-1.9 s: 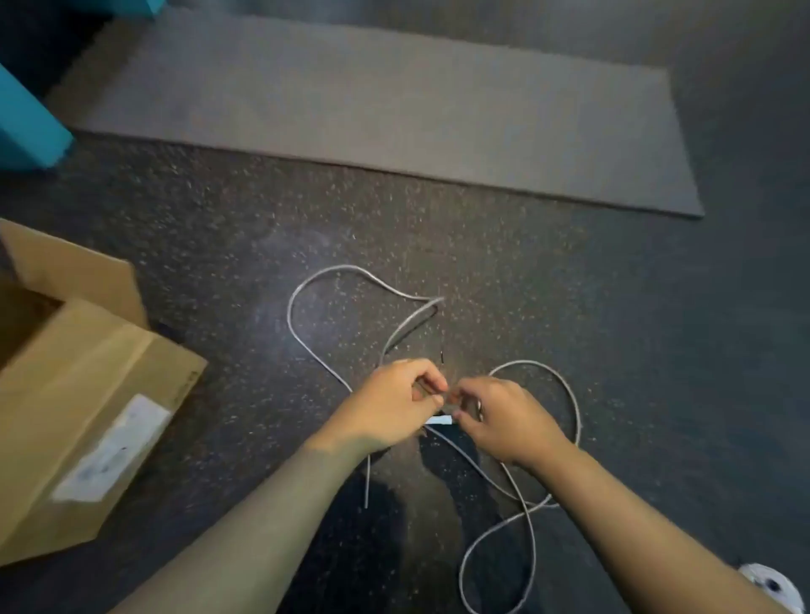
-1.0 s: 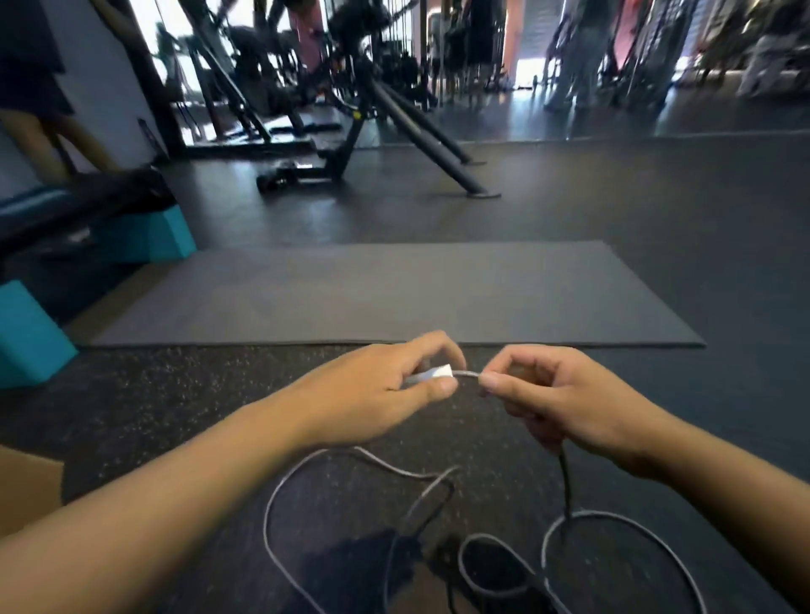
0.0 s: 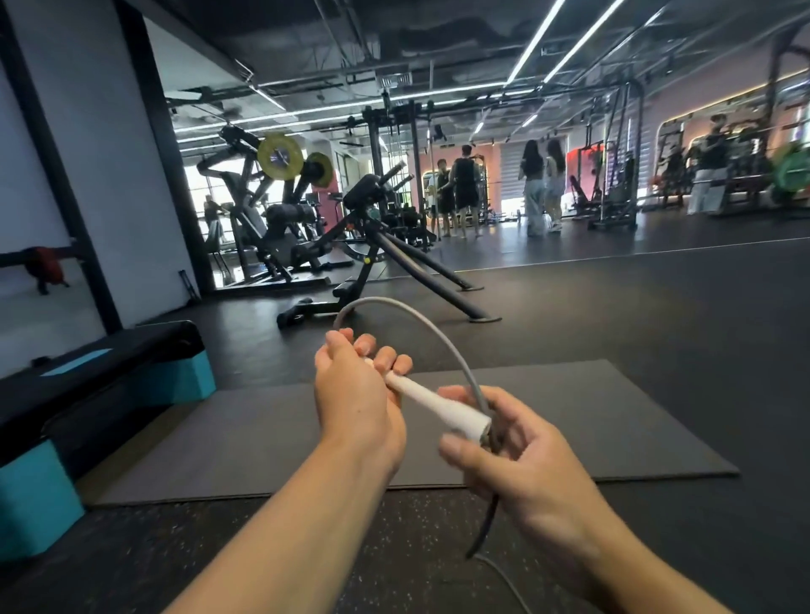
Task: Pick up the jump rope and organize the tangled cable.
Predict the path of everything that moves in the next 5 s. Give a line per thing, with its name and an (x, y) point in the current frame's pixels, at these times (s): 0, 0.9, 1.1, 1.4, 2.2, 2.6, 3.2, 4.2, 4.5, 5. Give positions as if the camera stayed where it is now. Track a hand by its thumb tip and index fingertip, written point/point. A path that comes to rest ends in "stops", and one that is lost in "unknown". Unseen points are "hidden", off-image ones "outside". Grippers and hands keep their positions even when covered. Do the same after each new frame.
grey jump rope with white handle: (433, 403) (440, 436) (447, 440) (490, 469) (452, 306) (483, 310) (516, 322) (511, 397) (505, 415) (486, 426)
left hand: (332, 336)/(354, 336) (515, 329)/(475, 377) (513, 329)/(471, 370) (520, 380)/(466, 398) (383, 294)/(417, 335) (445, 337)/(504, 354) (475, 333)/(427, 320) (520, 327)/(505, 381) (525, 319)/(502, 340) (538, 336)/(512, 344)
right hand: (436, 452)/(439, 400) (469, 411)/(472, 418) (458, 423)/(454, 424) (473, 435)/(469, 446) (569, 341)/(524, 371) (485, 362)/(475, 360) (514, 367)/(484, 389) (546, 350)/(529, 343) (523, 377)/(501, 377) (518, 383)/(527, 400)

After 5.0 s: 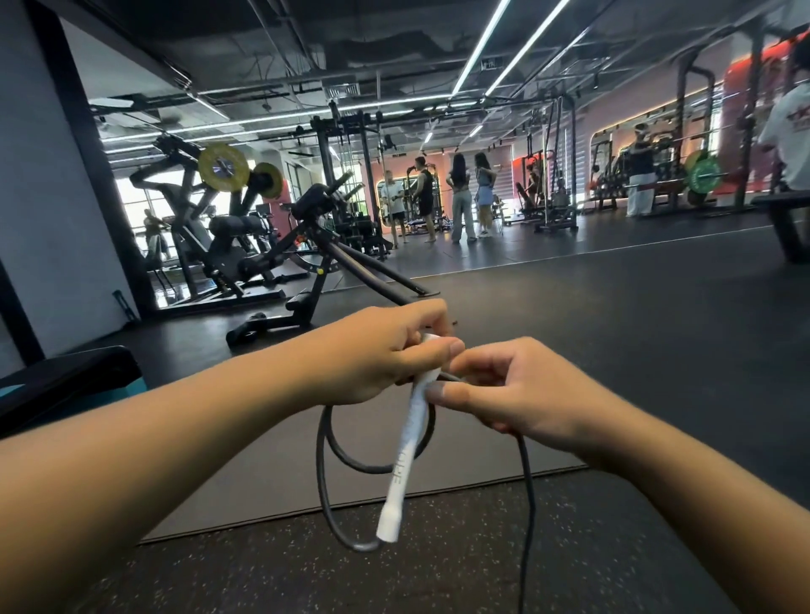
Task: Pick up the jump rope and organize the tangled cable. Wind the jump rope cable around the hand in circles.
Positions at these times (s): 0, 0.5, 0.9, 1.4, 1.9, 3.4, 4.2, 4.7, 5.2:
grey jump rope with white handle: (410, 437) (365, 351) (419, 294) (400, 398) (415, 400) (392, 270) (434, 334) (429, 383) (341, 356)
left hand: (457, 342)/(434, 351) (303, 263)/(304, 307) (346, 322)/(382, 323) (455, 239)/(446, 245) (473, 299)/(439, 342) (287, 220)/(321, 237) (387, 315)/(303, 253) (424, 346)/(431, 325) (349, 344)/(333, 349)
right hand: (437, 390)/(451, 406) (515, 338)/(500, 359) (432, 314)/(412, 350) (435, 340)/(478, 376) (462, 355)/(462, 383) (416, 433)/(408, 362) (412, 323)/(440, 365) (408, 348)/(429, 343) (469, 301)/(519, 311)

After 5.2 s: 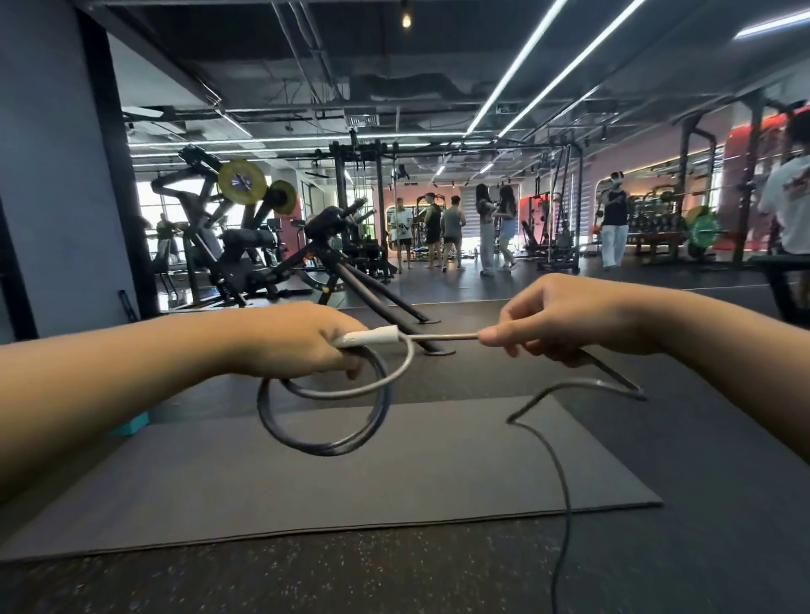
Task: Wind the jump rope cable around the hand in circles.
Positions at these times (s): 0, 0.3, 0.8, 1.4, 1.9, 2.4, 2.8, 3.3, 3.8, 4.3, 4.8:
grey jump rope with white handle: (361, 380) (304, 385) (382, 278) (416, 279) (414, 383) (426, 393) (435, 405) (342, 383) (307, 367) (394, 264) (407, 285)
left hand: (368, 369)/(352, 372) (329, 347)/(300, 387) (352, 244)/(362, 267) (409, 279)/(438, 294) (404, 292)/(494, 206) (406, 370)/(409, 360) (452, 364)/(426, 389) (359, 361)/(306, 376) (321, 364)/(310, 379) (364, 246)/(380, 272) (428, 301)/(465, 309)
right hand: (482, 341)/(526, 354) (518, 321)/(528, 342) (452, 344)/(441, 330) (413, 296)/(409, 310) (401, 312)/(416, 351) (412, 369)/(420, 369) (419, 385)/(447, 377) (480, 333)/(541, 343) (514, 338)/(571, 341) (461, 290)/(444, 310) (424, 301)/(419, 331)

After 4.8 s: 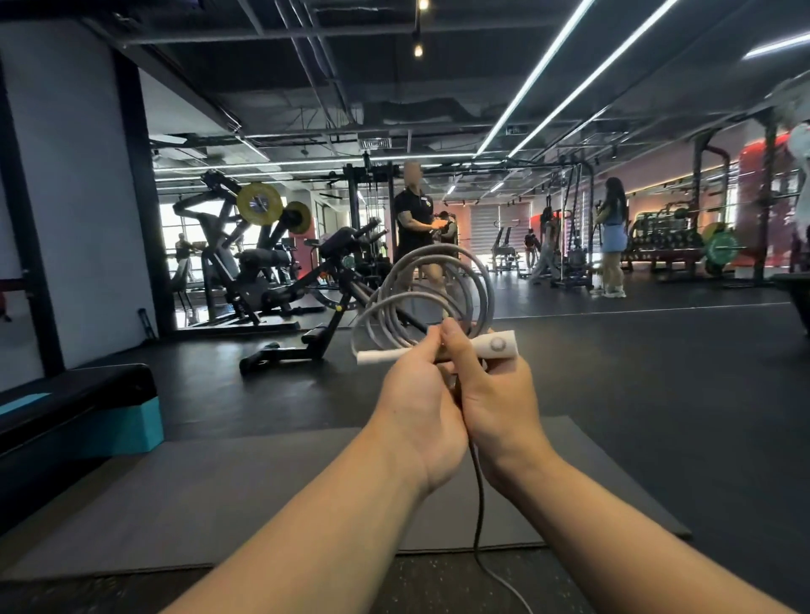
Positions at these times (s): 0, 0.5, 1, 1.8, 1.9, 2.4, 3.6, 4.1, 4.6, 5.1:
grey jump rope with white handle: (428, 310) (459, 372) (444, 429) (437, 443) (442, 448) (294, 439) (408, 326) (397, 333) (433, 358) (485, 420)
left hand: (449, 325)/(485, 333) (432, 344)/(401, 229) (447, 379)/(442, 353) (425, 384)/(426, 386) (419, 396)/(419, 411) (282, 418)/(261, 413) (411, 336)/(455, 347) (391, 344)/(430, 354) (392, 405)/(347, 388) (470, 371)/(509, 270)
right hand: (444, 326)/(440, 356) (440, 330)/(452, 373) (428, 399)/(440, 388) (426, 400)/(445, 396) (438, 403)/(443, 397) (517, 348)/(578, 357) (421, 354)/(423, 372) (420, 350)/(418, 368) (445, 337)/(461, 367) (475, 377)/(467, 377)

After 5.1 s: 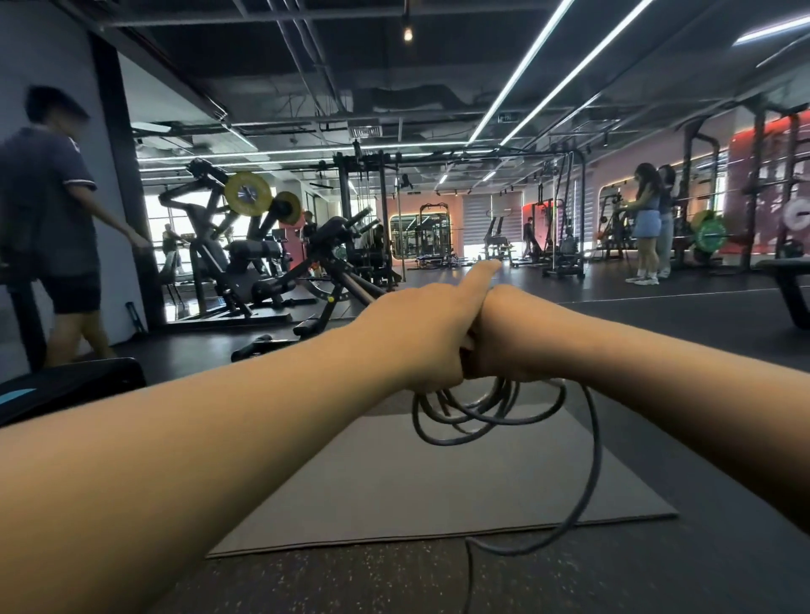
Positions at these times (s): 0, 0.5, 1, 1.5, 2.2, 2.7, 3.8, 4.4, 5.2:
grey jump rope with white handle: (475, 405) (464, 423) (369, 425) (325, 379) (397, 275) (386, 271) (362, 321) (430, 378) (403, 428)
left hand: (460, 356)/(498, 253) (447, 372)/(433, 372) (395, 384)/(364, 396) (297, 305)/(319, 351) (358, 296)/(411, 299) (367, 303)/(422, 301) (354, 329)/(396, 337) (386, 332)/(429, 231) (409, 382)/(391, 380)
right hand: (465, 362)/(457, 363) (439, 380)/(449, 375) (458, 361)/(509, 373) (494, 308)/(526, 339) (384, 340)/(388, 315) (390, 320)/(395, 325) (366, 356)/(363, 339) (403, 348)/(419, 365) (405, 392)/(424, 393)

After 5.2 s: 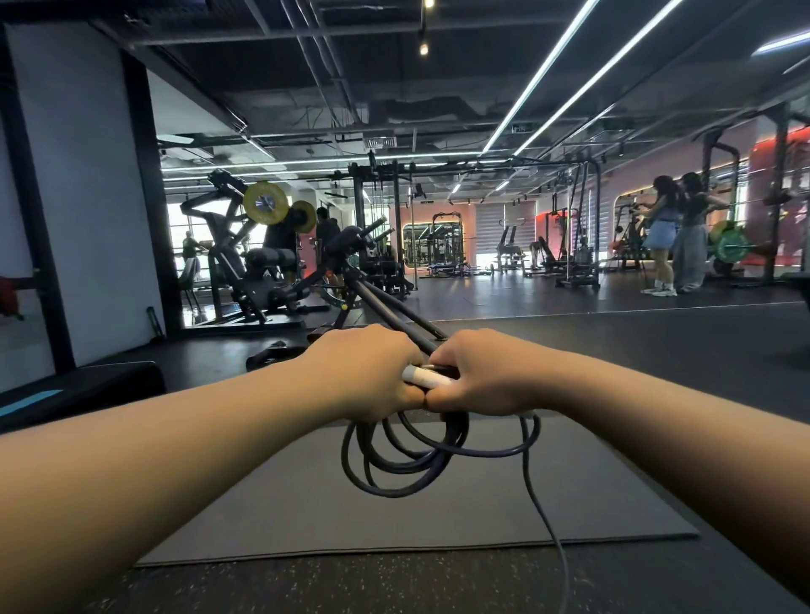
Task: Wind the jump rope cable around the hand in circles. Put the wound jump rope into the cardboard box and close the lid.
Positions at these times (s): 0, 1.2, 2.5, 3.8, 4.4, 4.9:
grey jump rope with white handle: (424, 437) (401, 348) (435, 342) (426, 331) (451, 429) (431, 440)
left hand: (429, 392)/(412, 390) (377, 333)/(371, 360) (425, 326)/(427, 342) (376, 313)/(418, 345) (464, 352)/(525, 246) (443, 412)/(452, 393)
right hand: (425, 401)/(444, 403) (478, 397)/(458, 395) (440, 344)/(451, 374) (456, 335)/(441, 361) (427, 374)/(442, 391) (428, 417)/(434, 397)

